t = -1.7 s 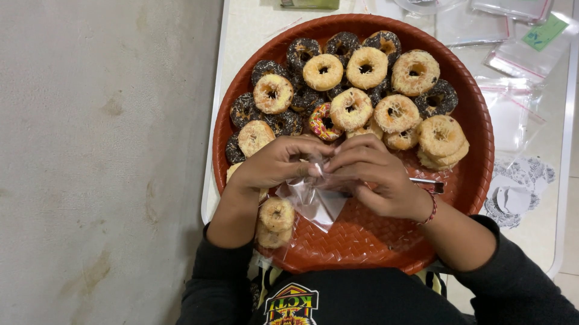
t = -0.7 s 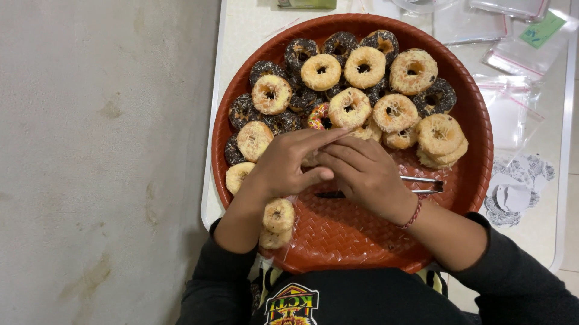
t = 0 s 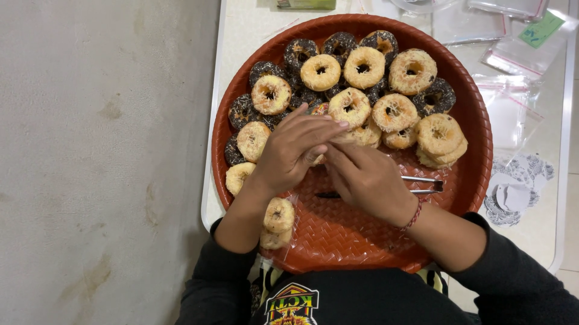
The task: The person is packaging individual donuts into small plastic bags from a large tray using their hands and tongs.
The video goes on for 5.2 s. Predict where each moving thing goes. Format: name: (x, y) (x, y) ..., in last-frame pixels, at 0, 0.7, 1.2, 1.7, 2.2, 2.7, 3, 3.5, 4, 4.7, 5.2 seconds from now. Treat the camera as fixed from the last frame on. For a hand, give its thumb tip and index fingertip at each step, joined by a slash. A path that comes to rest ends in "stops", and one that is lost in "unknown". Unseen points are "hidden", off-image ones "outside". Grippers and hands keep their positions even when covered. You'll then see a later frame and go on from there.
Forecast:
clear plastic bag: (330, 140) (323, 134) (332, 149) (328, 151) (309, 140) (257, 119) (255, 118) (254, 118) (249, 119) (252, 118) (254, 117)
metal tongs with black tips: (407, 185) (407, 185) (407, 185) (407, 185) (407, 185) (407, 185) (364, 182) (371, 187) (369, 177) (362, 174) (371, 176)
left hand: (326, 151)/(344, 125) (344, 167)/(359, 143) (349, 190)/(361, 146) (306, 168)/(297, 81) (281, 124)/(302, 104) (220, 108)/(232, 87) (219, 109)/(231, 88) (221, 110)/(233, 91) (217, 112)/(226, 92) (216, 111)/(227, 90) (228, 108)/(239, 87)
right hand: (329, 160)/(324, 149) (327, 171)/(334, 166) (322, 172)/(332, 166) (315, 179)/(308, 137) (322, 182)/(309, 146) (349, 187)/(354, 170) (382, 198)/(377, 177) (379, 205)/(384, 178) (373, 198)/(383, 166) (366, 197)/(374, 175) (391, 199)/(394, 180)

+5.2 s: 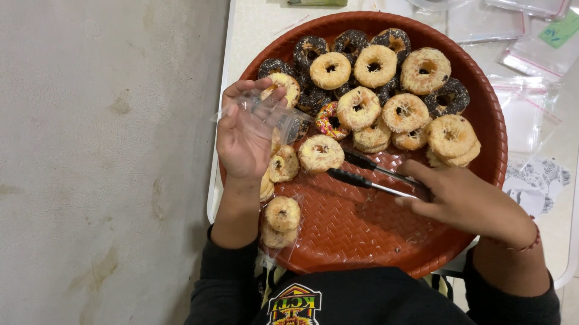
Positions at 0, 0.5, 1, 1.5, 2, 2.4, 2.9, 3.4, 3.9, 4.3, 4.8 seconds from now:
clear plastic bag: (264, 117) (269, 124) (274, 127) (275, 127) (277, 127) (279, 128) (284, 127) (290, 125) (294, 105) stops
metal tongs with black tips: (382, 180) (380, 177) (377, 173) (377, 172) (377, 171) (374, 169) (374, 167) (373, 165) (372, 147) stops
pale cheese-topped donut: (320, 153) (319, 146) (318, 142) (317, 139) (321, 137) (317, 137) (318, 136) (316, 134) (318, 114) stops
left hand: (238, 108)/(249, 87) (247, 111)/(259, 88) (256, 115)/(266, 90) (258, 119)/(264, 91) (261, 123)/(266, 92) (269, 124)/(272, 93) (277, 125)/(278, 91) (284, 128)/(282, 87) (288, 115)/(276, 75) (302, 117)/(286, 82) (307, 120)/(286, 83)
right hand: (400, 203)/(404, 183) (397, 200)/(392, 174) (393, 197)/(389, 176) (392, 196)/(389, 176) (395, 194)/(388, 174) (392, 193)/(385, 164) (391, 192)/(384, 164) (387, 190)/(383, 165) (384, 177)/(391, 147) stops

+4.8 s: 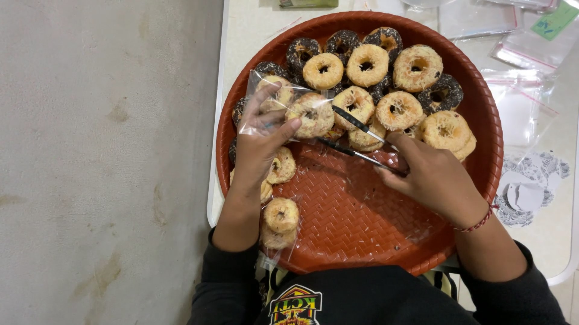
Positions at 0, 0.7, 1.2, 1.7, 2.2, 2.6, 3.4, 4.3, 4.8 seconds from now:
clear plastic bag: (287, 108) (273, 105) (279, 108) (281, 107) (285, 106) (287, 107) (287, 109) (291, 112) (292, 111)
pale cheese-topped donut: (309, 116) (294, 107) (302, 112) (304, 112) stops
left hand: (299, 121)/(277, 86) (280, 113)/(263, 84) (289, 118)/(273, 88) (290, 119)/(283, 98) (293, 121)/(285, 99) (297, 125)/(289, 97) (294, 122)/(282, 93) stops
right hand: (381, 172)/(388, 145) (386, 171)/(373, 148) (386, 171)/(378, 149) (386, 169)/(378, 147) (386, 169)/(378, 146) (386, 169)/(379, 148) (388, 169)/(380, 148) (387, 170)/(374, 151) (386, 170)/(374, 151)

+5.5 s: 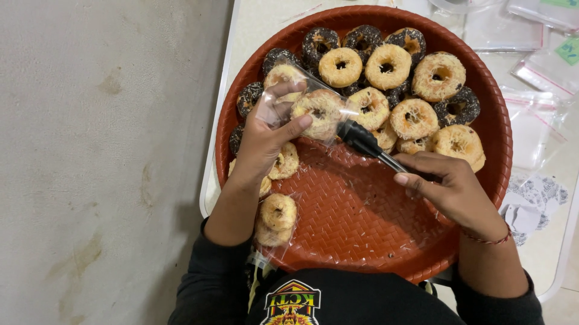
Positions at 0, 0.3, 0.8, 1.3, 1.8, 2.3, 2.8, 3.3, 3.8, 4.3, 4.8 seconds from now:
clear plastic bag: (306, 106) (306, 106) (299, 99) (305, 104) (310, 104) (313, 104) (322, 109) (327, 111) (317, 105) (315, 108) (298, 95)
metal tongs with black tips: (385, 158) (386, 157) (386, 152) (380, 148) (384, 146) (382, 145) (382, 145) (382, 145) (385, 145) (394, 139) (384, 187)
pale cheese-topped donut: (318, 114) (319, 113) (307, 104) (312, 107) (317, 105) (316, 106) (315, 107) (316, 108) (304, 101) (302, 104) (290, 94)
left hand: (309, 117)/(300, 87) (312, 120)/(308, 92) (304, 111)/(296, 87) (307, 111)/(302, 87) (296, 103)/(302, 85) (306, 109)/(298, 79) (311, 113)/(305, 85) (317, 120)/(308, 87) (307, 114)/(299, 86) (302, 113)/(296, 84) (276, 103)/(281, 76)
right hand: (399, 182)/(388, 158) (398, 180)/(388, 157) (400, 178)/(395, 149) (392, 177)/(398, 142) (395, 171)/(401, 141) (396, 170)/(400, 141) (395, 170)/(400, 141) (396, 170)/(401, 141) (398, 168)/(404, 140) (403, 161)/(410, 135) (389, 203)/(389, 174)

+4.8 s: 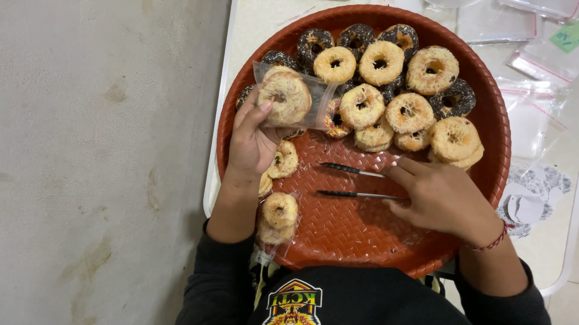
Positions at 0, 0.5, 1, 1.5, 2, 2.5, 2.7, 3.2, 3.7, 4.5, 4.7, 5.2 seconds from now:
clear plastic bag: (291, 98) (318, 111) (345, 145) (345, 159) (282, 210) (294, 201) stops
pale cheese-topped donut: (284, 97) (310, 115) (334, 147) (338, 158) (281, 210) (295, 199) stops
left hand: (270, 107)/(275, 81) (303, 132)/(296, 104) (328, 167)/(322, 139) (296, 146)/(307, 120) (265, 122)/(275, 102) (261, 123)/(271, 106) (260, 121)/(270, 106) (266, 125)/(274, 110) (278, 126)/(283, 117) (282, 126)/(286, 121) stops
right hand: (387, 201)/(386, 172) (385, 182)/(391, 163) (364, 188)/(372, 133) (355, 172)/(349, 151) (297, 212)/(289, 215) (323, 208)/(316, 201) (308, 200)/(306, 200) (322, 202)/(310, 194) (534, 139)/(548, 124) (513, 134)/(518, 134) (517, 133)/(522, 134) (536, 128)/(543, 129)

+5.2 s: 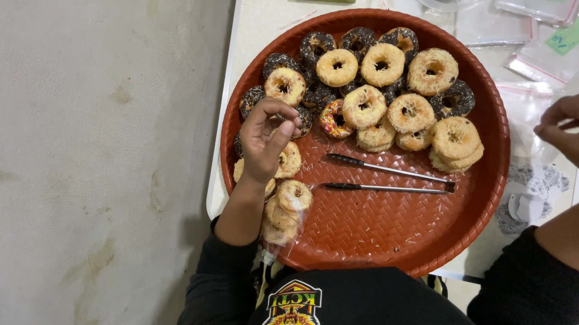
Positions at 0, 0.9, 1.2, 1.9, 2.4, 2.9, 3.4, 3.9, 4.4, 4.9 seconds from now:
clear plastic bag: hidden hidden hidden hidden (339, 159) (333, 137) (335, 138) (380, 203) (358, 173) (354, 169)
left hand: (290, 122)/(293, 118) (292, 124)/(296, 118) (294, 122)/(298, 117) (301, 128)/(303, 123) (342, 162)/(348, 159) (320, 131)/(330, 131) (315, 133)/(322, 140) (342, 182)/(343, 193) (334, 164)/(338, 174) (332, 159)/(334, 167)

